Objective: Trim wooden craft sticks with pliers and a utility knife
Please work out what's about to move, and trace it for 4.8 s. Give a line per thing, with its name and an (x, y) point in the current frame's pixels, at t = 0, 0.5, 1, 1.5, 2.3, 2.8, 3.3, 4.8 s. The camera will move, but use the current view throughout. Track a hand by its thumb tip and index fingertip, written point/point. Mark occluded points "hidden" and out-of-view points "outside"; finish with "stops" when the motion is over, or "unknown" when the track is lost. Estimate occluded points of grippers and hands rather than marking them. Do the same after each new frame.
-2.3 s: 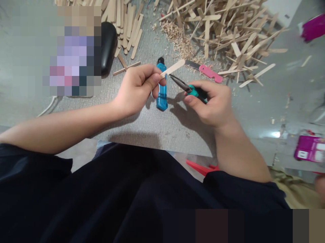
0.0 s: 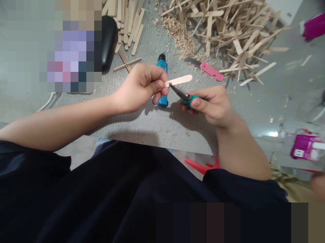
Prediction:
wooden craft stick: (177, 81) (178, 80) (179, 85) (175, 94) (181, 73) (172, 60) (172, 60) (173, 65)
teal-handled needle-nose pliers: (187, 99) (190, 93) (189, 97) (188, 101) (187, 99) (194, 85) (187, 89) (185, 90)
left hand: (169, 84)/(161, 94) (171, 84)/(163, 94) (166, 88)/(169, 96) (160, 97)/(162, 103) (178, 80)/(165, 96) (181, 71)/(165, 88) (167, 74)/(166, 85) (167, 79)/(163, 86)
right hand: (187, 101)/(183, 109) (181, 105)/(182, 95) (187, 102)/(181, 104) (184, 108)/(181, 107) (187, 103)/(177, 110) (178, 95)/(188, 90) (175, 96)/(178, 91) (179, 96)/(175, 94)

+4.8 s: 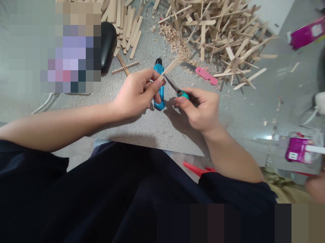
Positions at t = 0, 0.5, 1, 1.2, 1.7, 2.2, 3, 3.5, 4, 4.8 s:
wooden craft stick: (169, 69) (169, 69) (171, 70) (172, 71) (170, 72) (170, 73) (170, 80) (169, 69) stops
teal-handled needle-nose pliers: (180, 93) (180, 93) (185, 92) (187, 91) (185, 92) (187, 89) (189, 89) (186, 89) stops
left hand: (163, 82)/(159, 88) (167, 81)/(161, 88) (170, 78)/(162, 90) (174, 77)/(162, 92) (171, 81)/(162, 94) (170, 83)/(160, 94) (163, 85)/(157, 96) (162, 79)/(160, 89) stops
right hand: (174, 98)/(172, 97) (173, 98)/(172, 97) (172, 100)/(177, 98) (174, 103)/(179, 95) (172, 103)/(175, 96) (173, 103)/(180, 88) (178, 100)/(186, 89) (176, 98)/(180, 91) (176, 98)/(177, 91) (175, 98)/(177, 92)

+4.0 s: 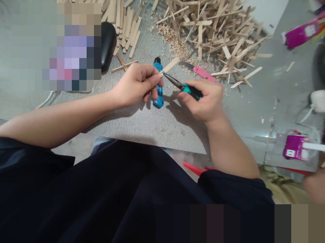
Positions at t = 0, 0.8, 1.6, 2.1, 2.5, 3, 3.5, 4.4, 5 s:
wooden craft stick: (168, 67) (168, 67) (170, 74) (170, 78) (171, 81) (170, 85) (167, 91) (169, 83) (168, 65)
teal-handled needle-nose pliers: (184, 88) (183, 87) (184, 90) (184, 91) (184, 94) (183, 96) (181, 99) (182, 97) (180, 93)
left hand: (163, 76)/(159, 88) (163, 78)/(160, 88) (164, 78)/(160, 92) (161, 76)/(159, 88) (165, 78)/(157, 88) (156, 83)/(156, 91) (149, 88)/(155, 96) (171, 84)/(155, 92) (169, 76)/(157, 87)
right hand: (174, 95)/(176, 90) (173, 95)/(175, 90) (175, 98)/(176, 93) (179, 100)/(176, 95) (182, 100)/(176, 99) (181, 101)/(176, 101) (177, 103)/(176, 109) (180, 101)/(181, 110) (172, 99)/(174, 102)

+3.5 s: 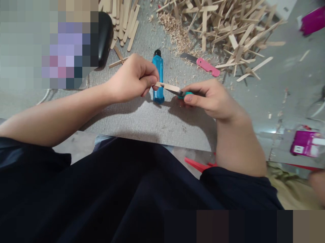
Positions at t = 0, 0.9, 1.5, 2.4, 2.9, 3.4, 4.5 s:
wooden craft stick: (167, 86) (170, 78) (168, 57) (172, 69) (173, 70) (173, 65) (171, 73)
teal-handled needle-nose pliers: (183, 95) (183, 92) (181, 88) (184, 86) (184, 89) (182, 88) hidden
left hand: (149, 83)/(154, 91) (171, 78)/(154, 87) (169, 69)/(157, 82) (169, 64)/(155, 78) (175, 63)/(157, 79) (163, 68)/(155, 79) (173, 63)/(154, 80)
right hand: (178, 99)/(178, 104) (181, 97)/(182, 106) (173, 95)/(175, 97) (181, 92)/(177, 92) (183, 91)/(179, 99) (179, 91)/(177, 100) unknown

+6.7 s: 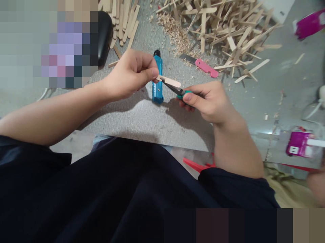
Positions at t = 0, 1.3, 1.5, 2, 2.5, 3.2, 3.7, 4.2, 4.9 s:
wooden craft stick: (168, 80) (174, 57) (174, 55) (168, 47) (162, 40) (170, 77) (167, 87) (166, 88) (169, 78)
teal-handled needle-nose pliers: (182, 94) (189, 84) (190, 80) (191, 76) (185, 82) (183, 89) (181, 95) stops
left hand: (165, 68)/(151, 82) (163, 66)/(155, 86) (162, 67)/(154, 87) (157, 59)/(152, 79) (150, 50)/(144, 72) (157, 75)/(142, 90) (154, 80)/(138, 90) (150, 80)/(137, 90) (157, 80)/(141, 90)
right hand: (178, 94)/(182, 108) (175, 97)/(182, 90) (175, 98)/(187, 82) (179, 89)/(187, 72) (174, 93)/(180, 79) (177, 99)/(175, 92) (175, 105)/(171, 101) unknown

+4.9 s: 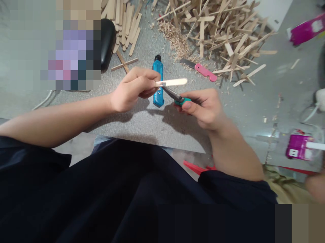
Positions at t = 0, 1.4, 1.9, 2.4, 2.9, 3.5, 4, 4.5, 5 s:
wooden craft stick: (170, 82) (170, 86) (170, 83) (173, 79) (167, 65) (172, 57) (166, 81) (170, 74) (173, 73)
teal-handled needle-nose pliers: (181, 101) hidden (181, 98) (182, 98) (178, 97) (184, 85) (183, 86) (184, 86) (181, 90)
left hand: (158, 84)/(143, 93) (160, 87)/(153, 96) (157, 86)/(149, 94) (166, 86)/(146, 94) (173, 86)/(153, 104) (160, 66)/(160, 79) (163, 59)/(156, 76) (164, 62)/(157, 68) (164, 76)/(153, 67)

